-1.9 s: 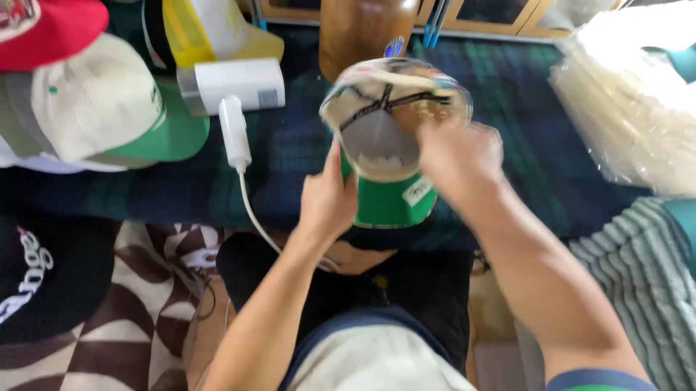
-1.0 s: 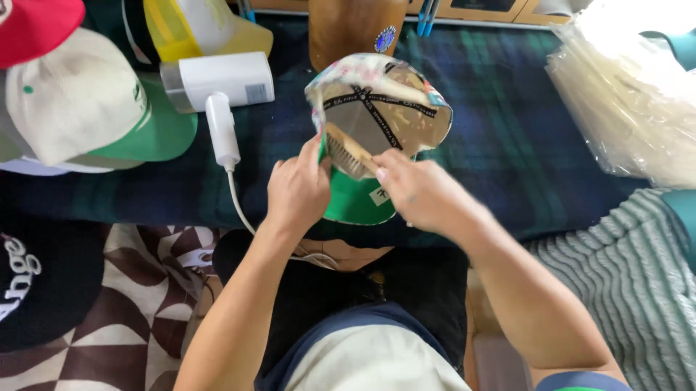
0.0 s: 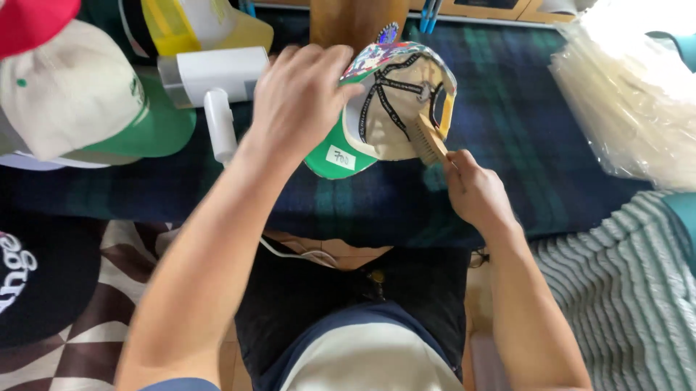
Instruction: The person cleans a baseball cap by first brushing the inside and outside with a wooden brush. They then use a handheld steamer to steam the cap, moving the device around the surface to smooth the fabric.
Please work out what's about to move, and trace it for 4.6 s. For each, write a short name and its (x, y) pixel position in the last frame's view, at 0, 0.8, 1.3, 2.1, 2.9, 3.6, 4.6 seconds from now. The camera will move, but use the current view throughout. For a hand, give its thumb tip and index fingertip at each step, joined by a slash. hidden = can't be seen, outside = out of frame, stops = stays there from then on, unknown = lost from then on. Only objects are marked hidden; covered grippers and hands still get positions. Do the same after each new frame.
paint-splatter baseball cap with green under-brim: (386, 111) (380, 124) (382, 122) (378, 124) (385, 111) (395, 93) (407, 120)
wooden brush: (434, 143) (424, 118) (389, 155) (366, 146) (413, 160) (386, 187) (361, 189)
left hand: (359, 90)/(345, 58) (321, 137)/(317, 144) (329, 132)/(326, 135) (314, 131)/(307, 131) (325, 59)/(308, 45) (351, 78)/(352, 64) (395, 74)/(401, 75)
right hand: (448, 166)/(450, 161) (437, 150)/(437, 133) (398, 176)/(387, 157) (389, 179)/(374, 155) (432, 190)/(429, 166) (417, 213)/(403, 199) (388, 209)/(374, 192)

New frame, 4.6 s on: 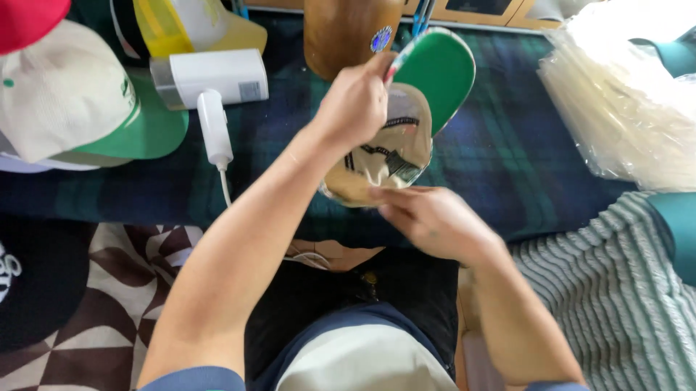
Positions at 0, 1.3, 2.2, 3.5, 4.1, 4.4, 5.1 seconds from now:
paint-splatter baseball cap with green under-brim: (402, 119) (410, 108) (366, 109) (355, 118) (372, 117) (373, 119) (373, 113)
wooden brush: (357, 189) (411, 133) (509, 45) (394, 103) (454, 133) (453, 136) (380, 176)
left hand: (391, 74)/(397, 75) (400, 64)/(408, 62) (348, 185)/(325, 166) (345, 167)/(341, 147) (341, 161)/(314, 119) (346, 165)/(318, 116) (332, 161)/(331, 138)
right hand: (384, 208)/(370, 192) (438, 154)/(424, 136) (469, 104)/(483, 94) (402, 126)/(417, 125) (461, 172)/(463, 146) (462, 173)/(465, 150) (384, 216)/(387, 186)

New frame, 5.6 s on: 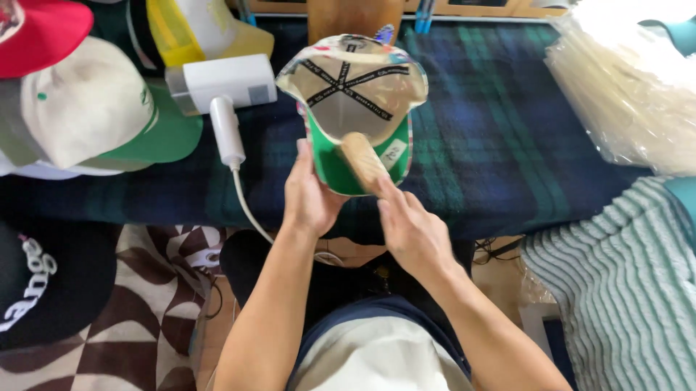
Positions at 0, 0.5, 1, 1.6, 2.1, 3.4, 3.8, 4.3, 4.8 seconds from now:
paint-splatter baseball cap with green under-brim: (353, 112) (373, 107) (369, 113) (397, 110) (395, 130) (381, 120) (376, 119) (380, 117) (393, 93)
wooden brush: (368, 166) (353, 148) (451, 136) (391, 140) (433, 125) (424, 113) (410, 116) (374, 154) (415, 132)
left hand: (305, 140)/(330, 129) (311, 144)/(330, 130) (340, 149)/(333, 129) (353, 163)/(344, 126) (356, 115)/(361, 109) (333, 131)/(340, 114) (333, 125)/(333, 101) (334, 126)/(327, 100) (349, 70)/(354, 7)
right hand: (382, 204)/(380, 175) (374, 180)/(370, 161) (458, 176)/(464, 145) (418, 160)/(410, 142) (443, 156)/(443, 147) (438, 143)/(433, 119) (431, 158)/(422, 132) (395, 180)/(391, 172) (439, 169)/(431, 143)

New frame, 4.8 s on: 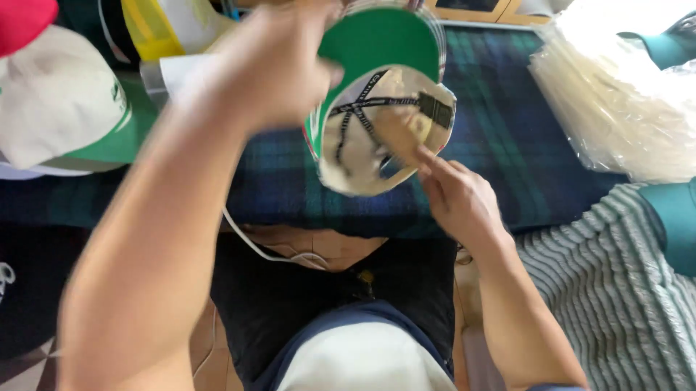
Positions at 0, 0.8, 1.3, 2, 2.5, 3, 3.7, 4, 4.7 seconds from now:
paint-splatter baseball cap with green under-brim: (381, 100) (395, 156) (397, 54) (353, 134) (355, 139) (335, 122) (344, 128) (345, 134) outside
wooden brush: (402, 139) (417, 156) (451, 141) (385, 127) (362, 141) (465, 140) (474, 156) stops
left hand: (335, 75)/(341, 10) (426, 73)/(436, 70) (330, 44)/outside (332, 196)/(325, 176) (334, 201)/(326, 184) (295, 163)/(287, 141) (381, 209)/(394, 187) (268, 74)/(269, 87) outside
right hand: (426, 176)/(419, 149) (427, 172)/(403, 154) (478, 183)/(471, 156) (406, 162)/(402, 139) (391, 164)/(386, 171) (474, 154)/(484, 145) (412, 83)/(392, 96) (404, 72)/(383, 91) outside

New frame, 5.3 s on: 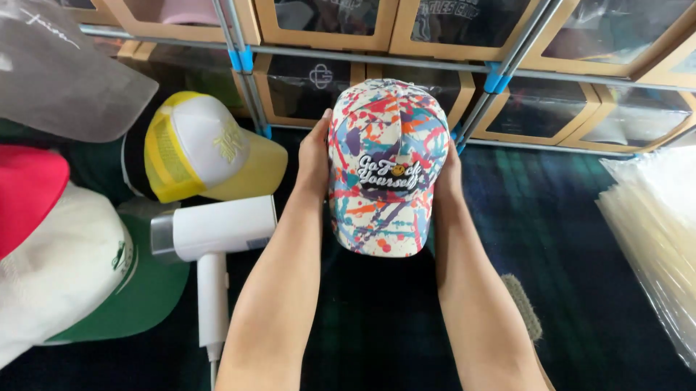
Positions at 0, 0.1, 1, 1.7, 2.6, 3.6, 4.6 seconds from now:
paint-splatter baseball cap with green under-brim: (386, 166) (386, 163) (390, 245) (396, 312) (391, 309) (400, 300) (399, 299)
wooden brush: (524, 310) (524, 310) (524, 310) (524, 310) (524, 310) (528, 268) (432, 172)
left hand: (339, 113)/(345, 117) (333, 113)/(338, 114) (320, 220)/(337, 208) (340, 263)/(373, 250) (296, 297)/(280, 255) (380, 274)/(346, 220) (389, 265)/(367, 217)
right hand: (447, 134)/(432, 136) (448, 129)/(435, 131) (470, 204)/(455, 197) (482, 243)/(449, 236) (498, 306)/(503, 265) (548, 359)/(560, 329) (477, 228)/(462, 201)

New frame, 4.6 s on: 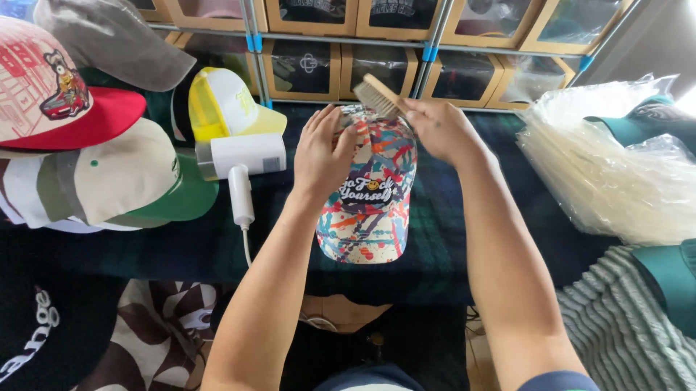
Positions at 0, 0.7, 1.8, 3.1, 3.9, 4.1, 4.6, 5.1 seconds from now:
paint-splatter baseball cap with green under-brim: (370, 185) (369, 186) (366, 184) (365, 184) (363, 181) (367, 184) (362, 185) (356, 180)
wooden brush: (386, 100) (426, 139) (398, 176) (427, 140) (428, 183) (454, 126) (360, 96) (382, 97)
left hand: (355, 128)/(341, 111) (350, 132)/(340, 115) (346, 129)/(339, 111) (349, 121)/(342, 104) (351, 123)/(342, 104) (346, 121)/(337, 106) (343, 129)/(345, 109) (369, 88)/(361, 104)
right hand: (411, 113)/(402, 102) (441, 172)/(441, 150) (419, 217)/(414, 194) (449, 158)/(436, 148) (438, 198)/(433, 188) (450, 170)/(462, 160) (355, 159)/(360, 138) (359, 162)/(361, 141)

